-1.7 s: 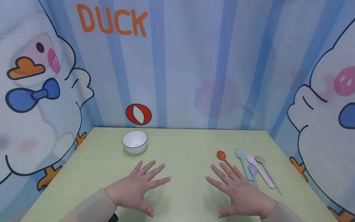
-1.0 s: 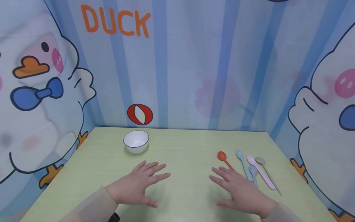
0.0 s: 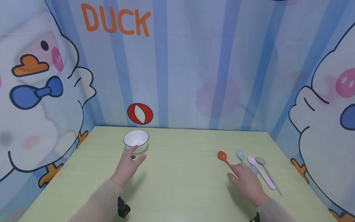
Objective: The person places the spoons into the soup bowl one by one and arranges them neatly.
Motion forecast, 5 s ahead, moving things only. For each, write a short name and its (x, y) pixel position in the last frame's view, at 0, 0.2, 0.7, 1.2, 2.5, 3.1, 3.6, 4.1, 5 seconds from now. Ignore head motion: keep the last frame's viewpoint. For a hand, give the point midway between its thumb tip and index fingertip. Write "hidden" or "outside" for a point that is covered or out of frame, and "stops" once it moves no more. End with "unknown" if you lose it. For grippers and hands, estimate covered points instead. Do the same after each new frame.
white bowl with dark rim: (136, 141) (136, 141) (136, 140) (136, 140) hidden (157, 149) (164, 154) (173, 160) (183, 167)
orange spoon: (228, 163) (228, 163) (228, 163) (229, 164) (224, 164) (219, 164) (217, 167) (216, 168) (214, 171)
left hand: (145, 147) (142, 145) (137, 140) (132, 139) unknown
right hand: (224, 165) (228, 164) (228, 163) (228, 165) (223, 165) (219, 166) (218, 168) (216, 170) (215, 172)

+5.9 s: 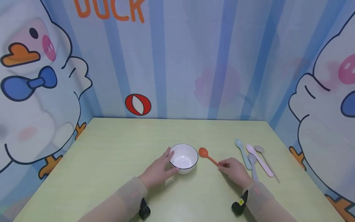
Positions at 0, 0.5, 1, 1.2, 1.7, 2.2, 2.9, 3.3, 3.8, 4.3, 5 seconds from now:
orange spoon: (213, 160) (213, 160) (213, 161) (213, 161) (212, 163) (213, 158) (214, 156) (215, 156) (217, 154) (220, 144) (206, 139)
right hand: (215, 162) (221, 167) (222, 168) (222, 169) (223, 168) (222, 162) (223, 155) (224, 151) (228, 148) (232, 138) (215, 125)

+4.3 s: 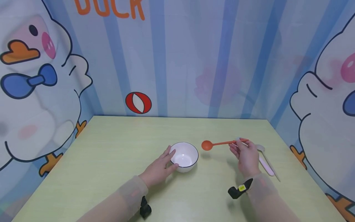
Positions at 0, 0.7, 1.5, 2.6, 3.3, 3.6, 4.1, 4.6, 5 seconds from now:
orange spoon: (221, 143) (206, 138) (190, 143) (182, 149) stops
right hand: (232, 136) (215, 124) (193, 125) (179, 130) (180, 132) (183, 131) (193, 131) (202, 135) (208, 140)

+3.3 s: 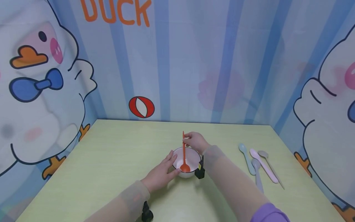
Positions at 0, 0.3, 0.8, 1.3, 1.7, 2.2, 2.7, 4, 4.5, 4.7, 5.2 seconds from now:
right hand: (182, 136) (186, 136) (195, 135) (205, 140) (210, 144) (217, 149) (227, 154) (244, 158) (243, 160) (243, 161) (238, 162)

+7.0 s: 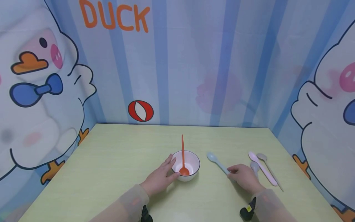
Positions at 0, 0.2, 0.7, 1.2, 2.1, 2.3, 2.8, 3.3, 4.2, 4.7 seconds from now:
light blue spoon: (221, 166) (219, 166) (215, 167) (214, 167) (214, 168) (214, 168) (214, 170) (215, 169) (218, 164) (221, 160)
right hand: (224, 168) (222, 168) (218, 169) (216, 168) (218, 171) (218, 171) (218, 173) (218, 171) (222, 163) (226, 155)

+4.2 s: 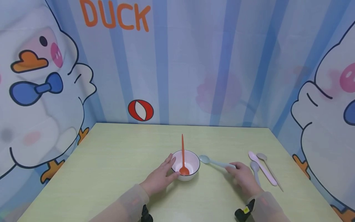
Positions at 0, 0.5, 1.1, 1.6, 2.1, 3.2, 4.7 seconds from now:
light blue spoon: (218, 163) (221, 159) (224, 153) (215, 138) (194, 149) (186, 157) (185, 158)
right hand: (222, 163) (226, 154) (228, 143) (219, 127) (196, 132) (185, 138) (209, 144)

